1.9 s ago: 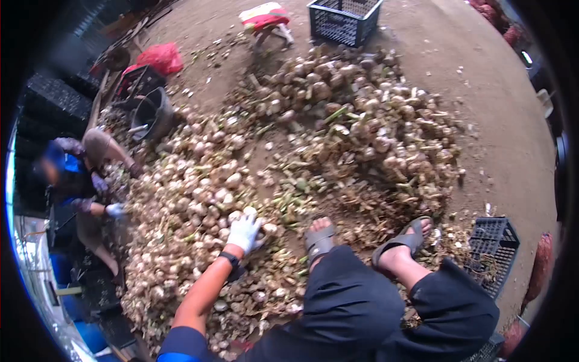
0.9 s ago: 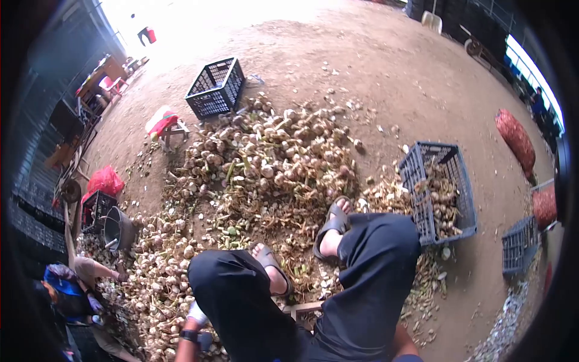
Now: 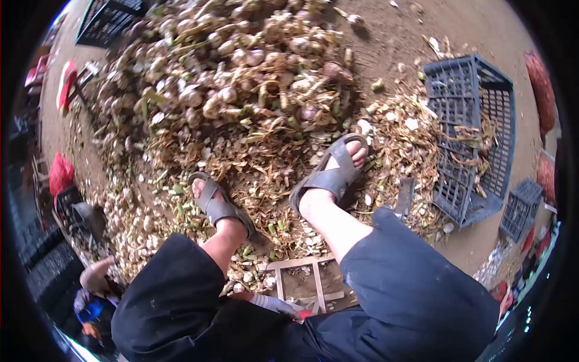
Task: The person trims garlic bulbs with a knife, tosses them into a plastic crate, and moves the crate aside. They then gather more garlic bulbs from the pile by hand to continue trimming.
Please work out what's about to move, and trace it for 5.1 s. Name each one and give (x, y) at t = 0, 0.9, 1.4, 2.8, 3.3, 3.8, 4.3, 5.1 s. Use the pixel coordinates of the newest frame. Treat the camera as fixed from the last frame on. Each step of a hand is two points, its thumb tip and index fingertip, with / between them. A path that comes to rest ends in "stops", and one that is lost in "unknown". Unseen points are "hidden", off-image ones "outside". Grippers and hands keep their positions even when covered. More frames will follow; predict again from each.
low wooden stool: (306, 284) (282, 263) (298, 258) (298, 258) (298, 258) (298, 258) hidden hidden
heap of untrimmed garlic: (226, 72) (226, 72) (226, 72) (213, 81) (237, 100) (263, 134) (199, 109) (190, 85)
left hand: (233, 204)/(226, 197) (182, 244)/(177, 233) (102, 150)/(98, 131) (165, 83)/(153, 79) (191, 117)/(188, 106) (222, 200)/(228, 168) (87, 121)/(83, 112) (115, 84)/(108, 78)
right hand: (348, 148)/(350, 144) (335, 235)/(337, 225) outside (166, 35)/(182, 26) (186, 65)/(203, 67) (208, 125)/(230, 117) (176, 80)/(179, 65) (173, 94)/(172, 78)

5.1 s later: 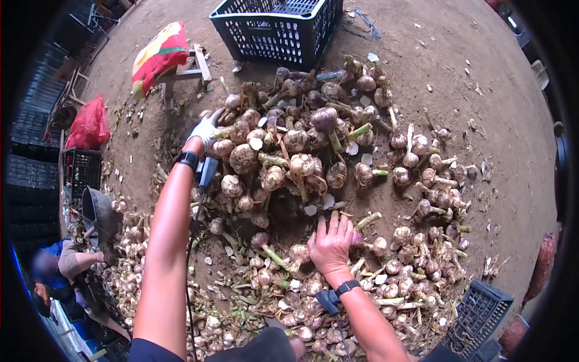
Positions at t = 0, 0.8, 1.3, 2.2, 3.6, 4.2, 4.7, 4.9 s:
heap of untrimmed garlic: (303, 190) (328, 227) (339, 233) (357, 261) (319, 274) (316, 275) (323, 254) (323, 254)
left hand: (231, 130)/(221, 107) (304, 232)/(307, 197) (301, 208)/(305, 183) (356, 259)/(364, 228) (200, 188)/(196, 176) (266, 264)/(269, 240) (236, 250)/(225, 228) (206, 233)/(192, 219)
right hand: (316, 235)/(326, 219) (345, 267)/(345, 265) (343, 141)/(365, 107) (387, 257)/(395, 234) (375, 315)/(383, 297) (376, 309)/(382, 295) (377, 311)/(382, 296) (385, 286)/(383, 277)

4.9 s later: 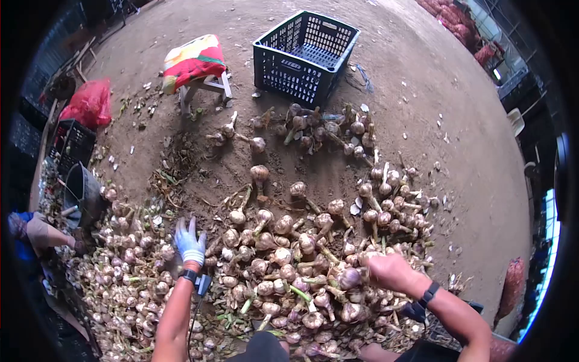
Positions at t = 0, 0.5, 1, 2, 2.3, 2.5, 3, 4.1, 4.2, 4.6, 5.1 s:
black plastic crate: (305, 59) (296, 57) (299, 62) (304, 102) (310, 101) (314, 96) (337, 96) (393, 154) (388, 139) (322, 103) (256, 100)
left hand: (203, 234)/(192, 218) (191, 233)/(188, 219) (192, 232)/(187, 219) (189, 232)/(187, 219) (244, 155)/(233, 148) (308, 122)/(289, 130) (308, 115)/(305, 111) (217, 195)/(199, 182) (191, 221)/(173, 212) (192, 233)/(177, 222) (190, 233)/(177, 223)
right hand: (372, 274)/(370, 266) (300, 90)/(306, 64) (310, 81)/(311, 63) (300, 150)/(310, 149) (292, 144)/(299, 139) (327, 139)/(334, 129) (351, 145)/(356, 126) (387, 173)/(394, 171) (380, 148)/(386, 145) (297, 103)/(299, 102) (229, 126)/(232, 122)

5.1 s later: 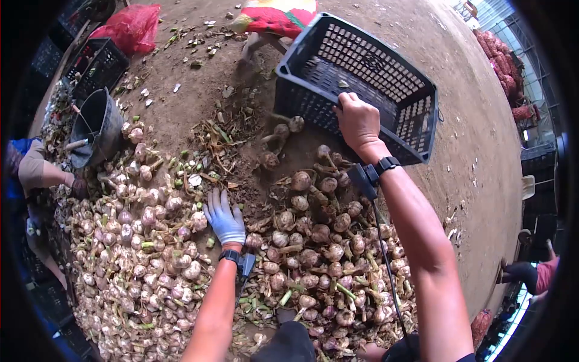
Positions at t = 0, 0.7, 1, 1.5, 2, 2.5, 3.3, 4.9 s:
black plastic crate: (357, 89) (330, 142) (383, 158) (427, 174) (504, 230) (474, 237) (438, 189) (369, 139)
heap of untrimmed garlic: (321, 253) (321, 253) (321, 253) (348, 280) (383, 277) stops
left hand: (236, 206)/(223, 190) (237, 200)/(236, 189) (298, 201)/(297, 190) (373, 292)/(384, 272) (366, 299)/(385, 282) (365, 299)/(373, 281) (361, 297)/(375, 281) (498, 243)/(506, 226)
right hand: (336, 108)/(343, 105) (343, 228)/(348, 227) (397, 234)/(400, 233) (475, 246)/(483, 238) (512, 248)/(516, 247) (475, 242)/(476, 240) (461, 218)/(470, 211) outside

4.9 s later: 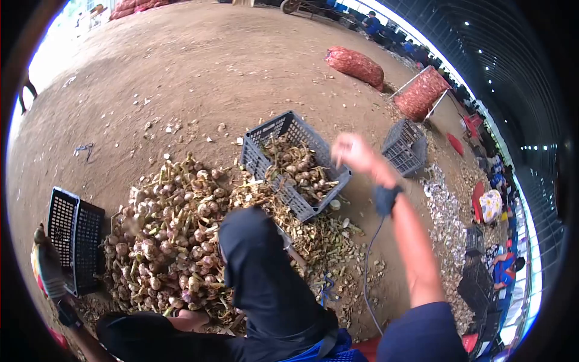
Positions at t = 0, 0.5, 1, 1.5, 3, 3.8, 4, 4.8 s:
broad-bladed knife: (288, 244) (283, 238) (273, 220) (110, 258) (151, 270) (160, 236) (154, 261) (164, 281)
garlic bulb: (42, 237) (64, 251) (111, 271) (98, 282) (143, 303) (133, 293) (125, 293) (123, 307)
left hand: (42, 240)/(40, 229) (65, 260)/(63, 246) (126, 283)/(119, 261) (115, 291)/(105, 271) (156, 308)/(147, 296) (141, 294)/(130, 278) (132, 288)/(127, 283) (119, 300)/(121, 294)
right hand: (331, 149)/(332, 152) (293, 261)/(300, 254) (281, 245)/(285, 242) (153, 265)/(154, 251) (164, 282)/(168, 278) (151, 276)/(154, 277) (150, 287)/(156, 289) (176, 301)/(181, 304)

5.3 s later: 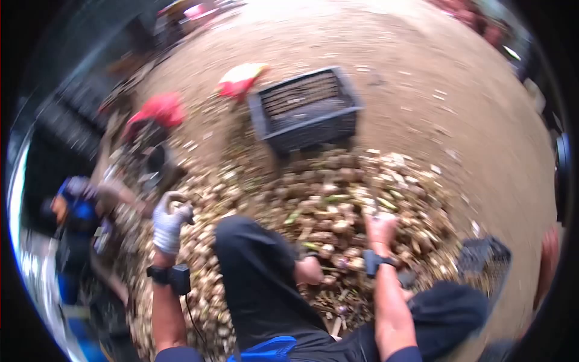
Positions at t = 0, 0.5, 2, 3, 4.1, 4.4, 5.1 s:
broad-bladed knife: (374, 205) (369, 208) (349, 264) (346, 269) (414, 233) (407, 239) (356, 255)
garlic bulb: (181, 212) (173, 262) hidden hidden hidden hidden hidden
garlic bulb: hidden hidden (363, 248) (353, 251) (364, 253) (340, 243) (236, 219)
left hand: (187, 212)/(186, 205) (180, 264)/(166, 252) (362, 274)/(364, 248) (355, 270)/(359, 248) (368, 267)/(382, 229) (350, 251)/(354, 238) (245, 226)/(243, 209)
right hand: (368, 216)/(378, 218) (361, 214)/(371, 213) (371, 263)/(376, 262) (359, 269)/(365, 267) (382, 250)/(383, 245) (385, 252)/(384, 253) (349, 259)/(350, 260)

